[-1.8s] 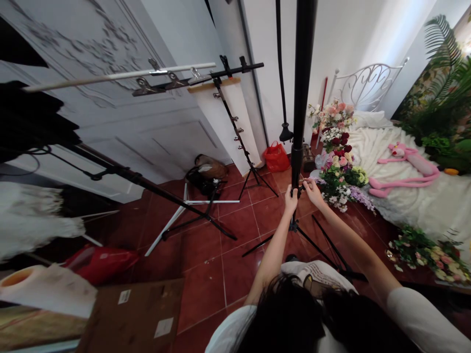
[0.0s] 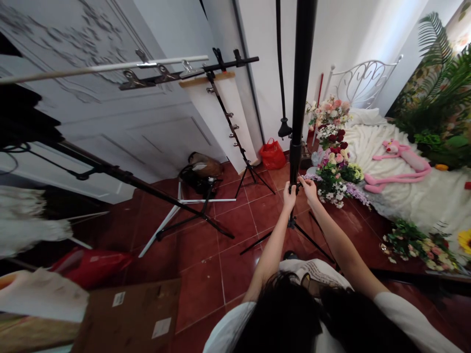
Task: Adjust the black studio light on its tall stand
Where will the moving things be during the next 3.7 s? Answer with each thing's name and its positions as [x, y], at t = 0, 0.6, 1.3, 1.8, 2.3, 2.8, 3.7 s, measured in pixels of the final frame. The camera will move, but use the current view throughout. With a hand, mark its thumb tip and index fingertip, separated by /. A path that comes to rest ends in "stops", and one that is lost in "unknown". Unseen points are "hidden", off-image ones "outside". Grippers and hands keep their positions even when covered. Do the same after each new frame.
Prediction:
black light stand with reflector lamp: [295, 155] [295, 155] [336, 205] stops
right hand: [299, 177]/[304, 180] [300, 179]/[305, 178] [351, 237]/[353, 233] [415, 295]/[415, 293] [429, 298]/[425, 293] [430, 298]/[425, 296] outside

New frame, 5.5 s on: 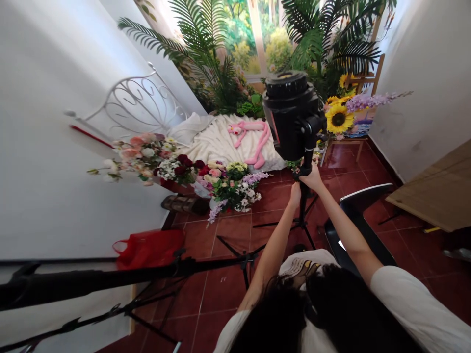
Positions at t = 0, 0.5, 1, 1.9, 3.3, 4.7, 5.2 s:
right hand: [294, 173]/[302, 166] [297, 174]/[303, 168] [298, 175]/[303, 168] [304, 183]/[311, 174] [311, 195]/[319, 197] [311, 193]/[312, 184] [307, 196]/[308, 189]

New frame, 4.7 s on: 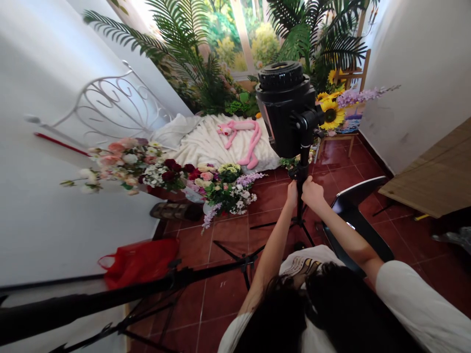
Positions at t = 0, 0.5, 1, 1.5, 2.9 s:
left hand: [297, 178]/[298, 184] [296, 178]/[299, 184] [297, 178]/[300, 184] [297, 177]/[302, 182] [270, 234]/[273, 236]
right hand: [308, 191]/[309, 182] [304, 194]/[305, 187] [299, 193]/[308, 186] [307, 190]/[309, 191] [301, 203]/[306, 208]

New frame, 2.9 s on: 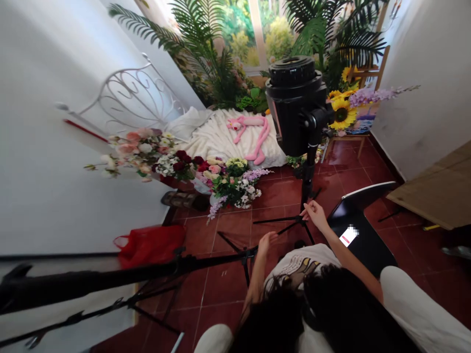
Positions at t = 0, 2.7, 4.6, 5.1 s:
black light stand with reflector lamp: [180, 265] [89, 265] [88, 271] [51, 289]
left hand: [271, 231]/[274, 233] [151, 274]/[170, 260] stops
right hand: [304, 203]/[309, 209] [173, 250]/[186, 253] unknown

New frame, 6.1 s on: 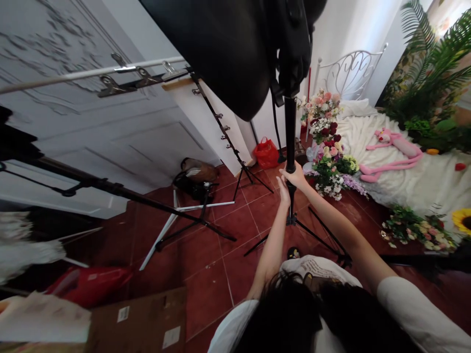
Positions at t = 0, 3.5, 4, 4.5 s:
black light stand with reflector lamp: [291, 137] [290, 139] [290, 138] [292, 173]
left hand: [276, 174]/[292, 171] [282, 176]/[290, 177] [286, 186]/[288, 182] [341, 217]/[341, 223]
right hand: [279, 168]/[285, 165] [296, 166]/[299, 178] [317, 200]/[319, 205] [383, 250]/[386, 253]

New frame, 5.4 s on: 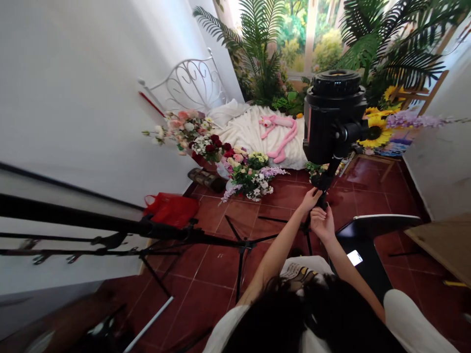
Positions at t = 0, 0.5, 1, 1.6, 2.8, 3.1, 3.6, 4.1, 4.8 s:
black cylindrical studio light on stand: [337, 152] [337, 151] [337, 152] hidden [336, 150] [338, 138] [351, 120] [348, 129] [349, 131]
right hand: [323, 205]/[327, 213] [327, 201]/[325, 214] [324, 202]/[326, 214] [325, 213]/[331, 223] [311, 172]/[322, 173] [317, 161]/[322, 167] [330, 131]/[327, 137] [327, 185]/[333, 177] [325, 207]/[329, 206]

